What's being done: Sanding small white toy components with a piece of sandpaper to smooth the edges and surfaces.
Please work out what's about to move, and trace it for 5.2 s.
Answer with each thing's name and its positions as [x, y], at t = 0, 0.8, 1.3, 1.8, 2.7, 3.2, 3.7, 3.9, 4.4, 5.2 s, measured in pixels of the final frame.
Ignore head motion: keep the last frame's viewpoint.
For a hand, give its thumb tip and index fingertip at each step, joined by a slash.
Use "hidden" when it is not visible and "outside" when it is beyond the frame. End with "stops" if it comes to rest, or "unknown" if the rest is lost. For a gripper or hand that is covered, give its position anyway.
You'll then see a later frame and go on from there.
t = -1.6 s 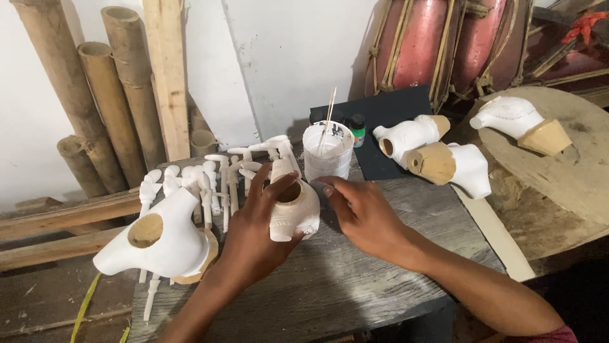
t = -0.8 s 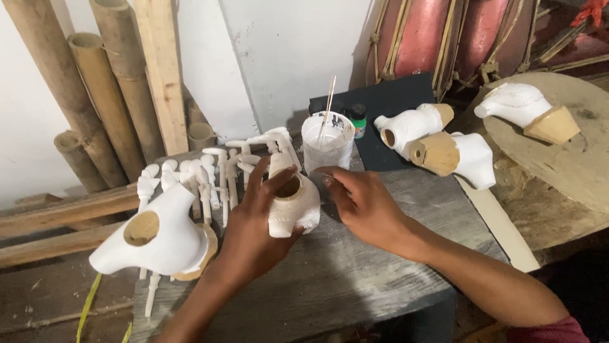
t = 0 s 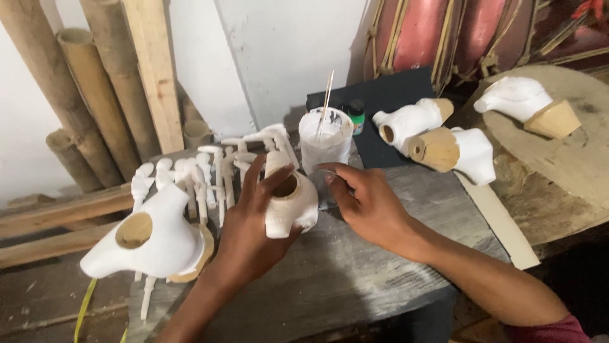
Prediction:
left hand: [297, 227]/[289, 170] [297, 229]/[278, 167] [304, 226]/[274, 161] [306, 222]/[274, 160] [307, 227]/[271, 165] stops
right hand: [328, 178]/[310, 169] [327, 177]/[312, 165] [330, 177]/[314, 163] [332, 179]/[310, 170] [337, 173]/[314, 153] [340, 180]/[319, 148] [340, 183]/[321, 149] [341, 183]/[319, 150] [343, 185]/[321, 154] [335, 195]/[320, 166]

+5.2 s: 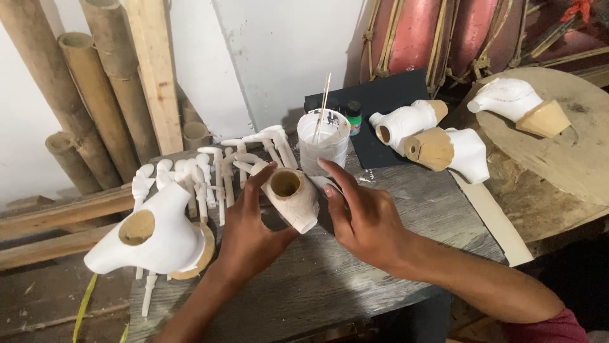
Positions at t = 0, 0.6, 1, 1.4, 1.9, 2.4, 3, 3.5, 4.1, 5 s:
small gray sandpaper piece: [323, 186] [315, 189] [314, 217] [304, 238] [308, 225] [342, 237] [320, 219] [325, 211] [325, 188] [322, 165]
left hand: [304, 222]/[269, 164] [302, 224]/[270, 165] [298, 227]/[272, 169] [298, 227]/[273, 169] [307, 226]/[274, 164] [309, 226]/[272, 170] [307, 220]/[273, 169] [301, 218]/[269, 175] [294, 215]/[260, 189] [301, 215]/[274, 170]
right hand: [334, 192]/[320, 164] [331, 195]/[309, 179] [324, 225]/[309, 206] [303, 259]/[292, 247] [319, 240]/[301, 230] [327, 235]/[330, 231] [318, 239]/[319, 224] [327, 222]/[327, 214] [332, 198]/[330, 197] [342, 175]/[332, 176]

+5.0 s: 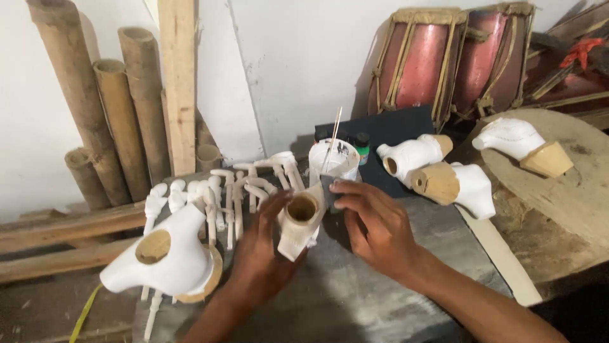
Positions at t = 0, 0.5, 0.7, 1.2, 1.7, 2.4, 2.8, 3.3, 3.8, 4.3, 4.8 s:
small white puppet torso: [301, 219] [302, 219] [301, 217] [293, 211] [290, 209] stops
small gray sandpaper piece: [330, 193] [332, 194] [329, 203] [315, 239] [312, 226] [314, 217] [310, 223] stops
left hand: [308, 240]/[285, 195] [303, 243]/[296, 201] [300, 245]/[294, 198] [300, 245]/[288, 192] [297, 240]/[280, 193] [304, 240]/[282, 195] [300, 236]/[280, 192] [302, 239]/[282, 197] stops
right hand: [349, 203]/[340, 204] [342, 210]/[346, 213] [345, 215]/[347, 215] [329, 252]/[321, 251] [321, 247]/[313, 236] [339, 232]/[321, 221] [315, 233]/[312, 230] [325, 241]/[317, 235] [328, 235]/[315, 238] [320, 243]/[312, 239] [314, 242]/[309, 242]

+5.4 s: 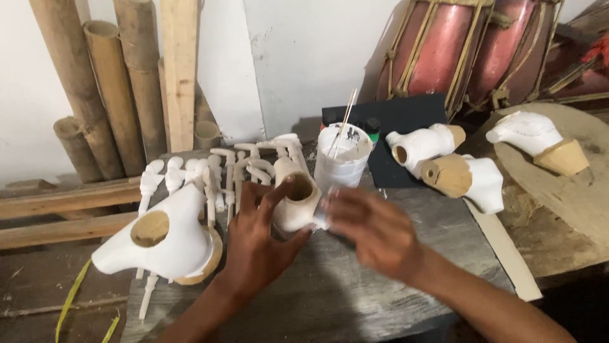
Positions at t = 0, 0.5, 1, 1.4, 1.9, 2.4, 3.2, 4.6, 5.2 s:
small gray sandpaper piece: [324, 212] [326, 216] [326, 206] [330, 205] [333, 195] [335, 215] [333, 211] [325, 219] [321, 218]
left hand: [312, 226]/[290, 182] [306, 227]/[290, 185] [310, 229]/[289, 183] [310, 226]/[290, 185] [309, 227]/[290, 182] [304, 228]/[293, 176] [305, 236]/[298, 173] [297, 233]/[297, 177] [301, 230]/[293, 177]
right hand: [352, 217]/[326, 217] [335, 240]/[324, 232] [357, 215]/[331, 211] [352, 209]/[332, 208] [351, 209]/[333, 198] [353, 214]/[331, 206] [342, 217]/[322, 212] [330, 221]/[322, 217] [328, 230]/[317, 226]

